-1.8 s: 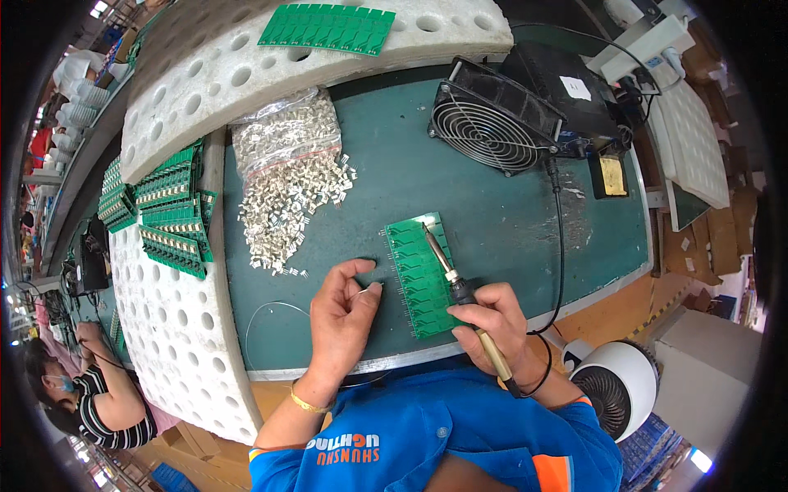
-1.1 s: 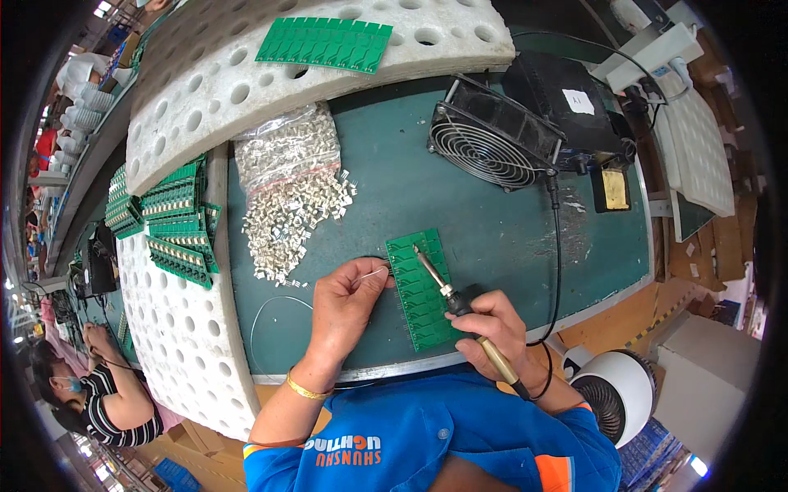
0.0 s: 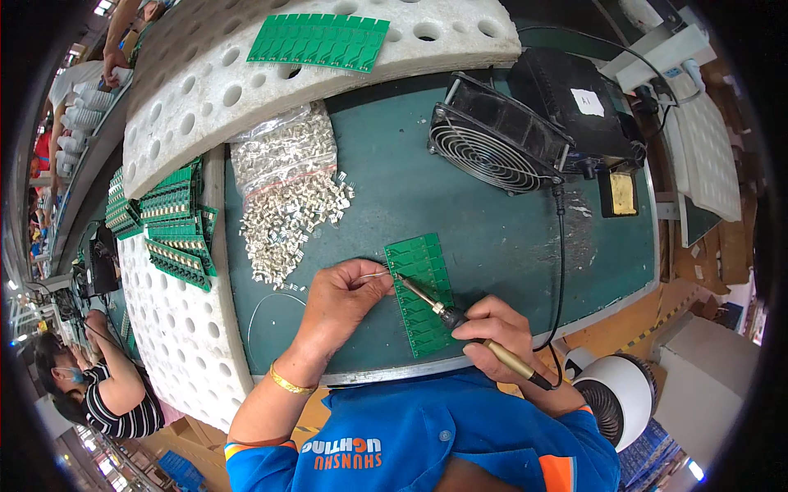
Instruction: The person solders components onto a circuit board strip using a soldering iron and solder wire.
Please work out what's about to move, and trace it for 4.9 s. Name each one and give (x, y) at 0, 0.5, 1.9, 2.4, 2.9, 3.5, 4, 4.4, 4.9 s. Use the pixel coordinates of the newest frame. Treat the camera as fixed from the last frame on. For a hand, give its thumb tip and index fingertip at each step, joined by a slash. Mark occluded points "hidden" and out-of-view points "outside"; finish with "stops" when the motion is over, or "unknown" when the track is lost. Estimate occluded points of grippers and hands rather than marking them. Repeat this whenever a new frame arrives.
thin solder wire: (281, 293) (282, 292) (284, 291) (282, 295) (273, 313) (280, 299) stops
left hand: (388, 278)/(391, 277) (388, 280)/(390, 279) (388, 281)/(389, 284) (384, 289)/(383, 282) (347, 288)/(343, 288) (377, 280)/(371, 283) (378, 281)/(374, 283) stops
right hand: (463, 354)/(457, 330) (463, 344)/(460, 331) (460, 351)/(455, 334) (478, 356)/(467, 329) (462, 349)/(464, 326) (462, 329)/(462, 315) (458, 329)/(459, 314) (457, 331)/(459, 317) (454, 335)/(457, 322)

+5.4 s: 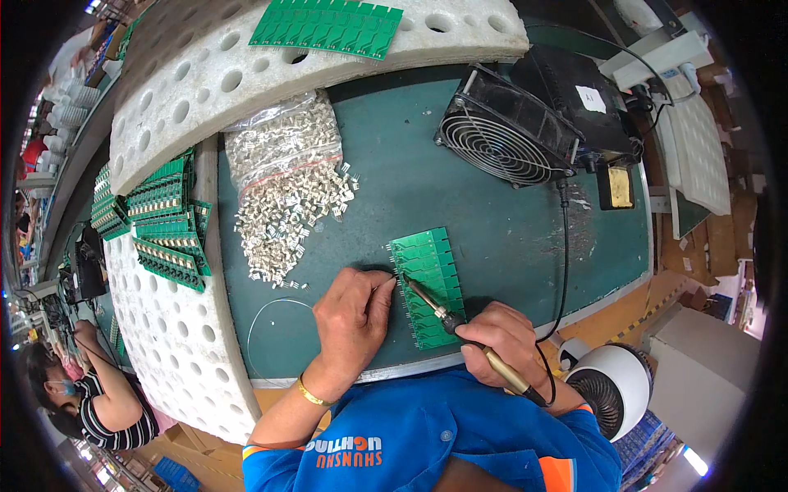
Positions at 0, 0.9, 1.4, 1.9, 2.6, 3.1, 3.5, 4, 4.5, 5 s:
soldering iron: (457, 326) (447, 332) (446, 334) (457, 334) (476, 296) (473, 295) (471, 287) (475, 283) (477, 284) (493, 306)
thin solder wire: (283, 299) (284, 298) (286, 297) (283, 301) (267, 293) (266, 291) (270, 287) (278, 285) stops
left hand: (389, 282)/(385, 283) (391, 281)/(387, 281) (391, 280)/(388, 280) (382, 283)/(377, 284) (362, 268)/(357, 273) (371, 267)/(371, 255) (370, 259)/(376, 250) (387, 253)/(391, 253) (392, 237)/(396, 245) (389, 240)/(393, 252)
right hand: (458, 344)/(462, 330) (443, 355)/(450, 337) (439, 357)/(446, 341) (455, 351)/(461, 338) (477, 312)/(485, 292) (477, 311)/(481, 290) (476, 316)/(476, 289) (492, 316)/(482, 282) (498, 314)/(483, 278) (519, 328)/(497, 302)

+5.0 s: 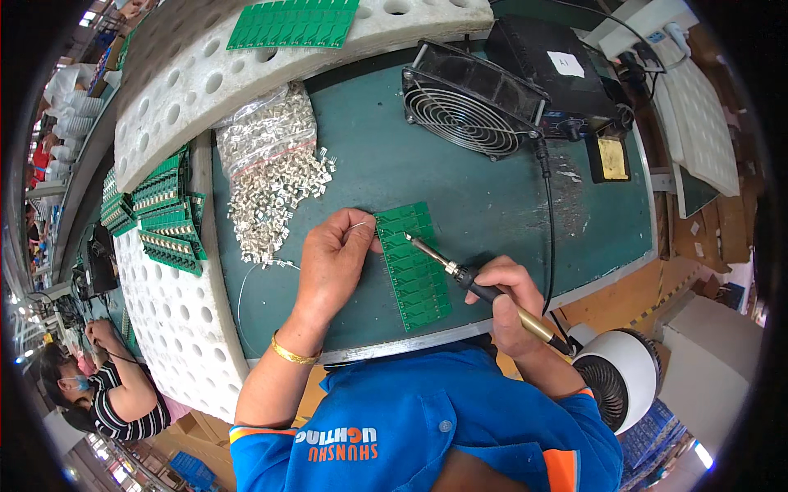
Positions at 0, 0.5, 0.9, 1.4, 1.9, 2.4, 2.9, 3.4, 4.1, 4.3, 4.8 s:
green circuit board strip: (414, 266) (405, 263) (395, 294) (378, 310) (382, 313) (381, 313) (387, 312) (387, 311) (394, 317) (390, 313) (379, 290)
soldering iron: (472, 282) (469, 281) (457, 305) (430, 328) (437, 331) (438, 330) (441, 327) (463, 327) (449, 283) (442, 270) (425, 251)
thin solder wire: (266, 261) (259, 265) (246, 279) (230, 291) (230, 294) (230, 293) (234, 289) (235, 288) (243, 294) (238, 298) (232, 311)
left hand: (369, 219)/(375, 231) (350, 226)/(356, 238) (331, 256)/(340, 266) (313, 271)/(321, 282) (319, 276)/(325, 285) (322, 278)/(326, 285) (325, 276)/(328, 284) (323, 275)/(329, 284) (329, 272)/(335, 283) (323, 276)/(331, 285) (298, 273)/(323, 269)
right hand: (498, 304)/(478, 278) (509, 302)/(479, 277) (510, 331)/(468, 294) (478, 364)/(444, 322) (479, 362)/(452, 326) (476, 359)/(454, 328) (473, 347)/(455, 326) (491, 355)/(475, 327) (472, 342)/(453, 293) (420, 324)/(435, 288) (407, 288)/(421, 264)

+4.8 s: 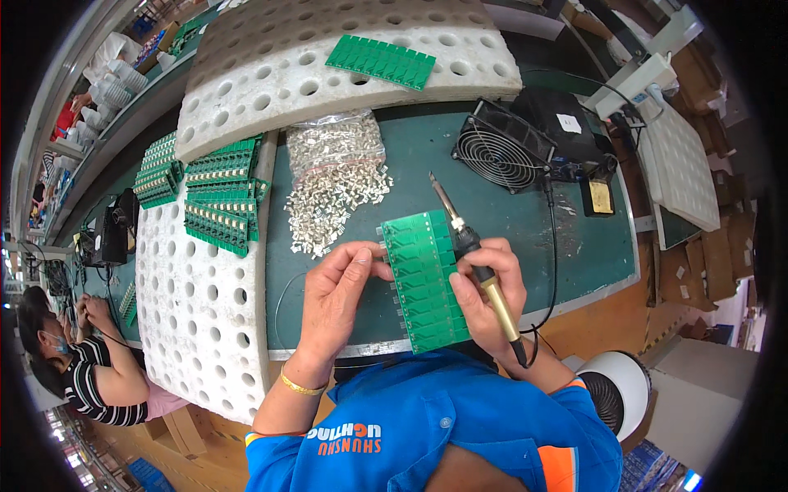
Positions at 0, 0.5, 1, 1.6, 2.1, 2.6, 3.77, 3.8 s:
green circuit board strip: (426, 280) (416, 267) (411, 267) (412, 265) (416, 266) (416, 266) (296, 137) (289, 135)
soldering iron: (469, 246) (456, 226) (449, 225) (450, 225) (465, 232) (460, 229) (490, 235) (492, 234)
thin solder wire: (291, 283) (291, 300) (293, 304) (293, 302) (288, 301) (287, 293) (274, 331) (274, 328)
left hand: (366, 254)/(383, 257) (381, 278)/(396, 271) (379, 277)/(392, 272) (380, 273)/(391, 270) (388, 283)/(387, 276) (396, 293)/(389, 287) (267, 152)/(262, 162) (257, 147)/(251, 158)
right hand: (450, 277)/(467, 255) (439, 257)/(452, 234) (432, 253)/(445, 233) (433, 253)/(447, 233) (443, 263)/(459, 244) (439, 258)/(455, 240) (470, 262)/(485, 249) (472, 262)/(487, 249)

